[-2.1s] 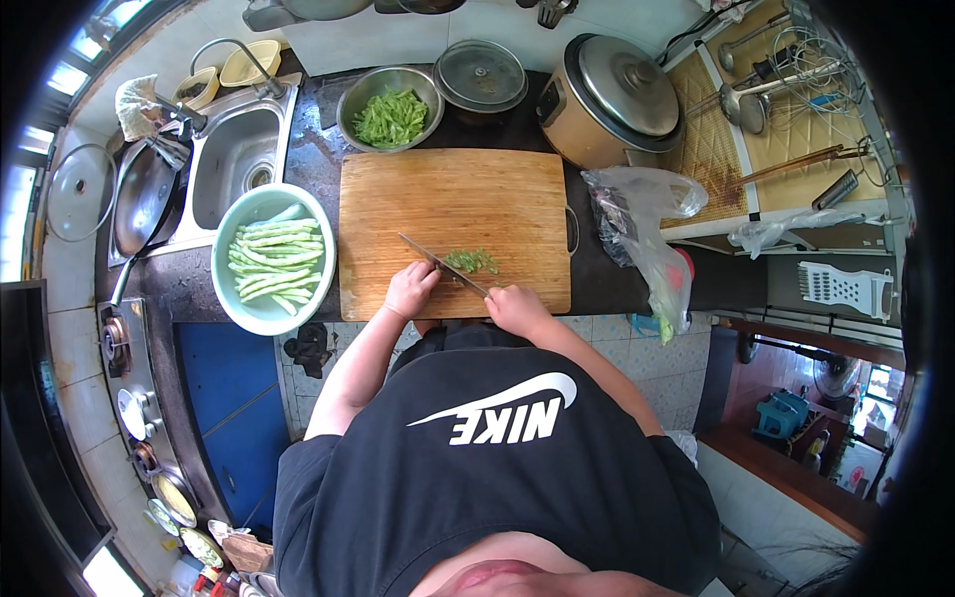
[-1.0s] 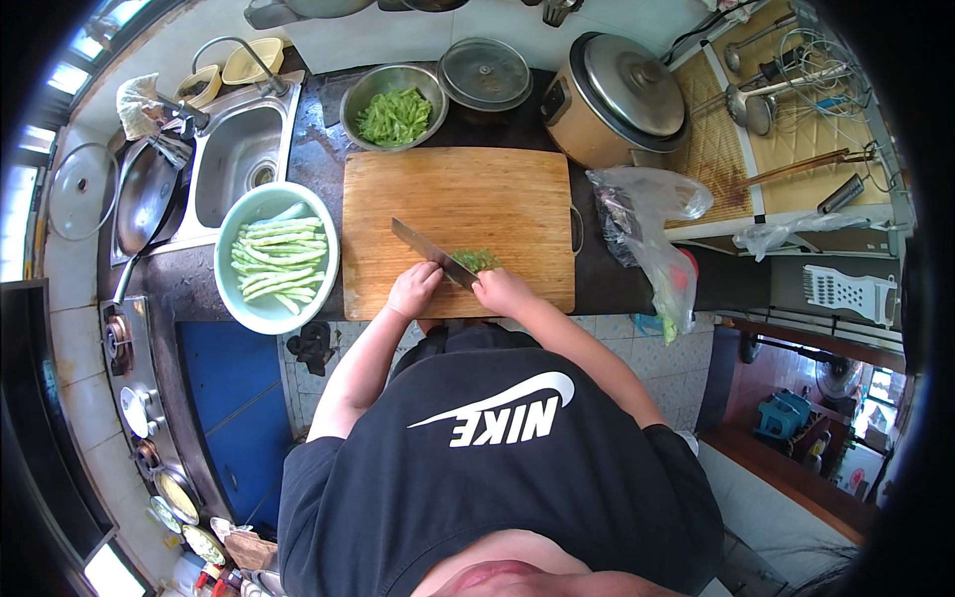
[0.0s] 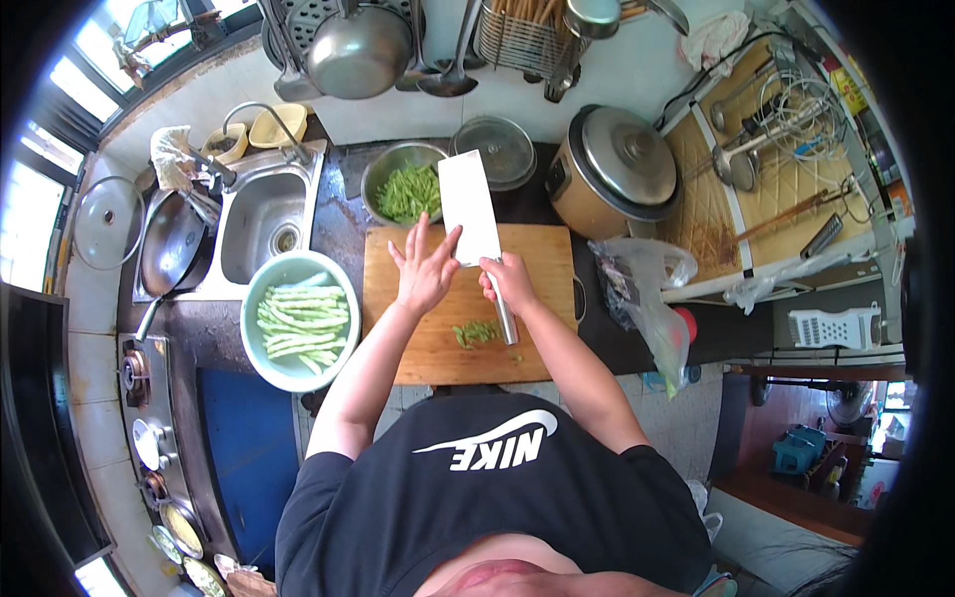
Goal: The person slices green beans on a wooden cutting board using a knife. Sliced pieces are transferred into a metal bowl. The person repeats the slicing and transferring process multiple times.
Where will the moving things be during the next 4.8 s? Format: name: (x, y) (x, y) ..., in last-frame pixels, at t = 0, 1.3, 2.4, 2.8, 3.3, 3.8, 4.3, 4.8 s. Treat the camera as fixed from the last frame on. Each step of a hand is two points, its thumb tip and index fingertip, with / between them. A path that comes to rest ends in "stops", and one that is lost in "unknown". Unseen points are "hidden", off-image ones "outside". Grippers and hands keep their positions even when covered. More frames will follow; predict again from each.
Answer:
steel cleaver: (472, 216) (501, 261) (528, 367) (494, 362) (475, 281) (520, 275) (519, 335) (508, 337)
left hand: (455, 260)/(454, 230) (403, 192)/(405, 187) (453, 334)/(439, 302) (485, 335)/(481, 306) (456, 244)/(460, 214) (400, 177)/(414, 164) (442, 325)/(447, 307) (435, 328)/(433, 306)
right hand: (482, 260)/(482, 270) (544, 289)/(550, 277) (536, 405)/(532, 412) (499, 394)/(502, 403) (485, 320)/(488, 332) (527, 314)/(529, 327) (539, 374)/(548, 385) (528, 374)/(534, 385)

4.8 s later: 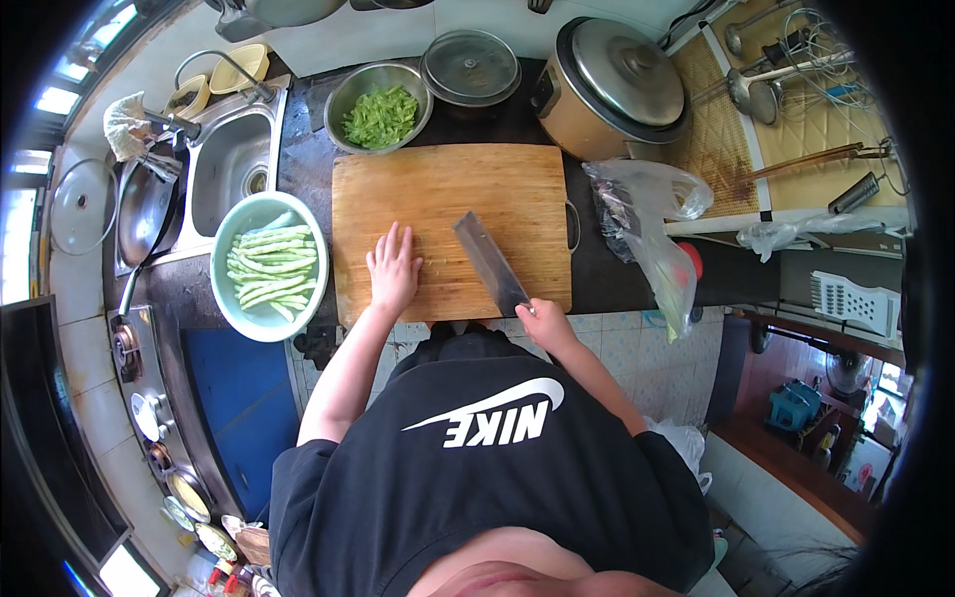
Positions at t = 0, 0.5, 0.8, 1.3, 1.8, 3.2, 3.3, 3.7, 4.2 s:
steel cleaver: (494, 267) (492, 276) (479, 279) (459, 261) (500, 189) (498, 223) (499, 222) (496, 219) (488, 218)
green bean: hidden hidden hidden hidden hidden hidden hidden (287, 262) (281, 219)
left hand: (414, 260)/(410, 236) (438, 297)/(414, 265) (458, 296)/(425, 265) (455, 271)/(420, 237) (362, 117)/(363, 116) (302, 281)/(291, 266) (303, 286)/(294, 272) (287, 270)/(275, 265) (288, 223)/(282, 217)
right hand: (516, 308)/(524, 320) (517, 312)/(525, 323) (507, 314)/(514, 323) (483, 300)/(491, 312) (517, 234)/(521, 251) (520, 262)/(527, 269) (519, 262)/(527, 269) (516, 258)/(524, 263) (510, 257)/(519, 262)

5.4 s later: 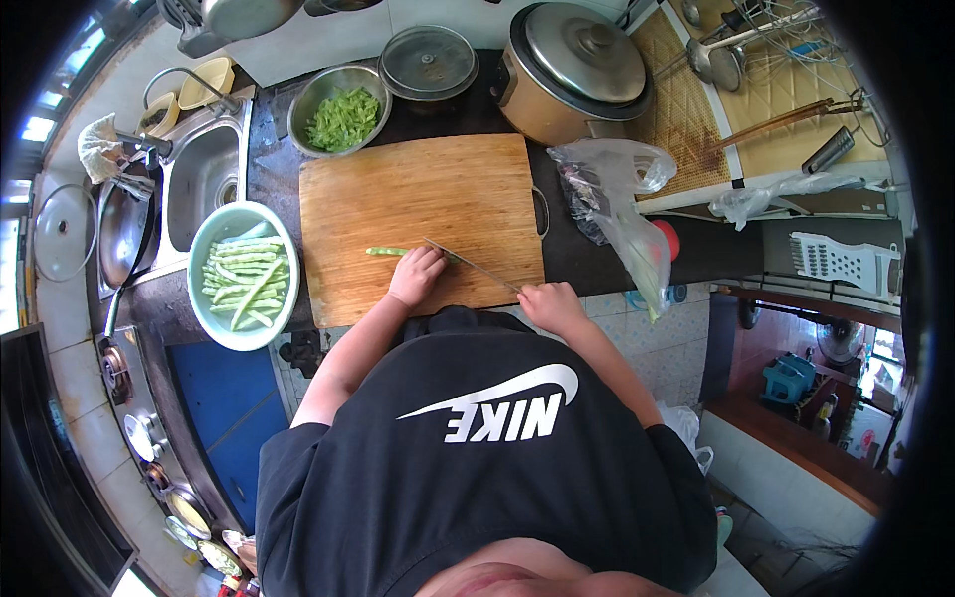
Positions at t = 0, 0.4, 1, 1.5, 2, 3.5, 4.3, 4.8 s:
steel cleaver: (475, 267) (455, 251) (465, 261) (463, 255) (458, 259) (454, 258) stops
right hand: (519, 297)/(530, 301) (498, 283)/(510, 288) (507, 292)/(518, 297) (506, 288)/(516, 293) (506, 286)/(516, 292) (499, 284)/(510, 289) (495, 286)/(505, 291) (490, 283)/(500, 286)

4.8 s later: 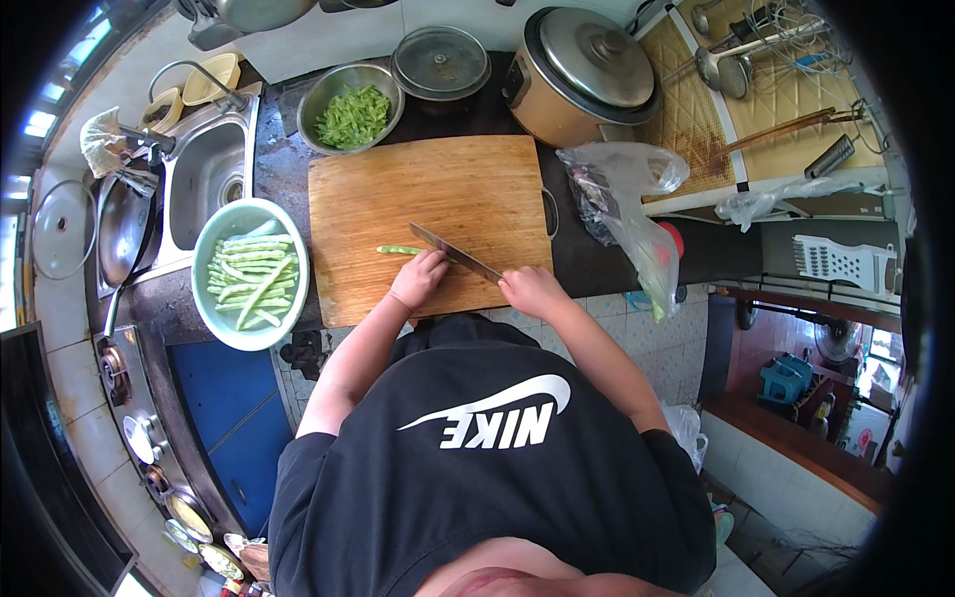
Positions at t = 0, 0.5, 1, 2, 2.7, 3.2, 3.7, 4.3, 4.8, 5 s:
steel cleaver: (458, 254) (458, 257) (444, 247) (442, 251) (452, 258) (447, 251) (453, 260) (447, 249) (448, 259) (433, 250)
right hand: (501, 283)/(510, 286) (502, 288)/(513, 292) (484, 275)/(494, 279) (486, 277)/(497, 280) (499, 286)/(508, 290) (489, 277)/(487, 265) (501, 288)/(501, 281) (489, 278)/(492, 275) (499, 283)/(498, 278) (478, 276)/(480, 272)

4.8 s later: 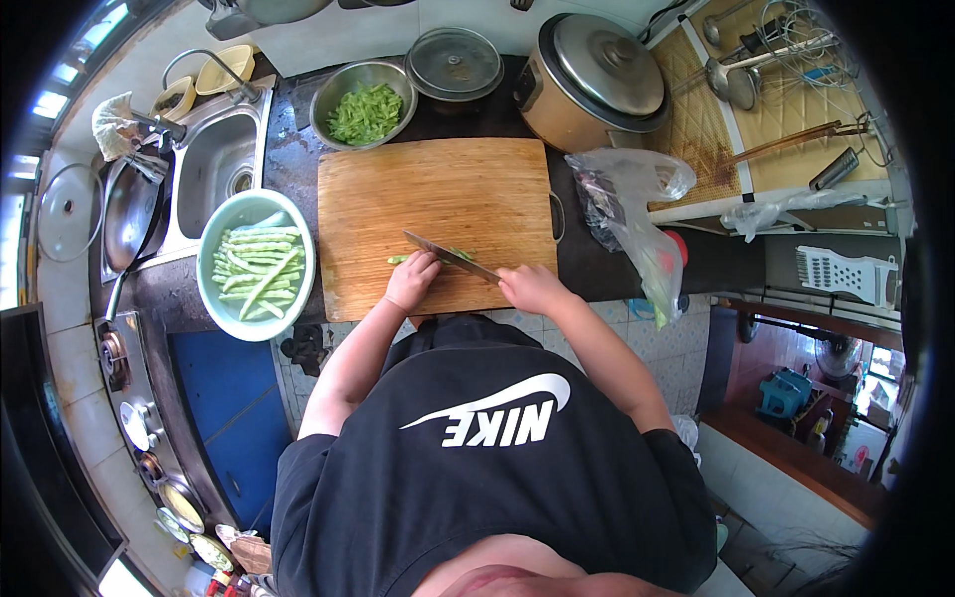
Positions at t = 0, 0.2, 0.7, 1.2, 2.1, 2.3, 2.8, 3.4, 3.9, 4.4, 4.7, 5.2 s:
steel cleaver: (454, 258) (439, 249) (451, 260) (436, 250) (434, 251) (450, 254) (450, 259) (444, 256) (432, 250) (452, 263) stops
green bean: (412, 260) (414, 260) (413, 260) (413, 261) (419, 260) (432, 261) hidden hidden hidden hidden hidden hidden
right hand: (503, 285)/(503, 280) (483, 276)/(485, 273) (502, 289)/(506, 287) (482, 276)/(484, 273) (480, 275)/(481, 269) (494, 283)/(497, 280) (498, 291)/(502, 291) (488, 287)/(493, 286) (476, 279)/(478, 276) (499, 291)/(503, 290) (489, 288)/(494, 287) (496, 286)/(498, 283)

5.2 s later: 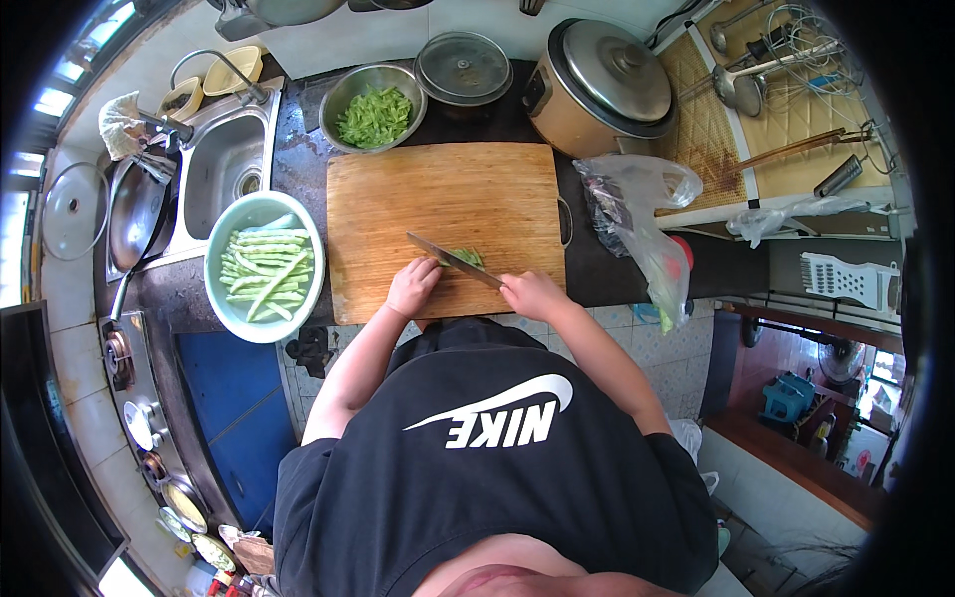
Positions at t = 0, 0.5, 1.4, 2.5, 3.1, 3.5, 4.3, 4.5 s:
steel cleaver: (457, 261) (451, 262) (454, 264) (441, 260) (454, 267) (437, 257) stops
right hand: (504, 290)/(505, 287) (499, 288)/(500, 285) (502, 292)/(508, 292) (486, 287)/(492, 286) (502, 295)/(507, 294) (480, 286)/(485, 284) stops

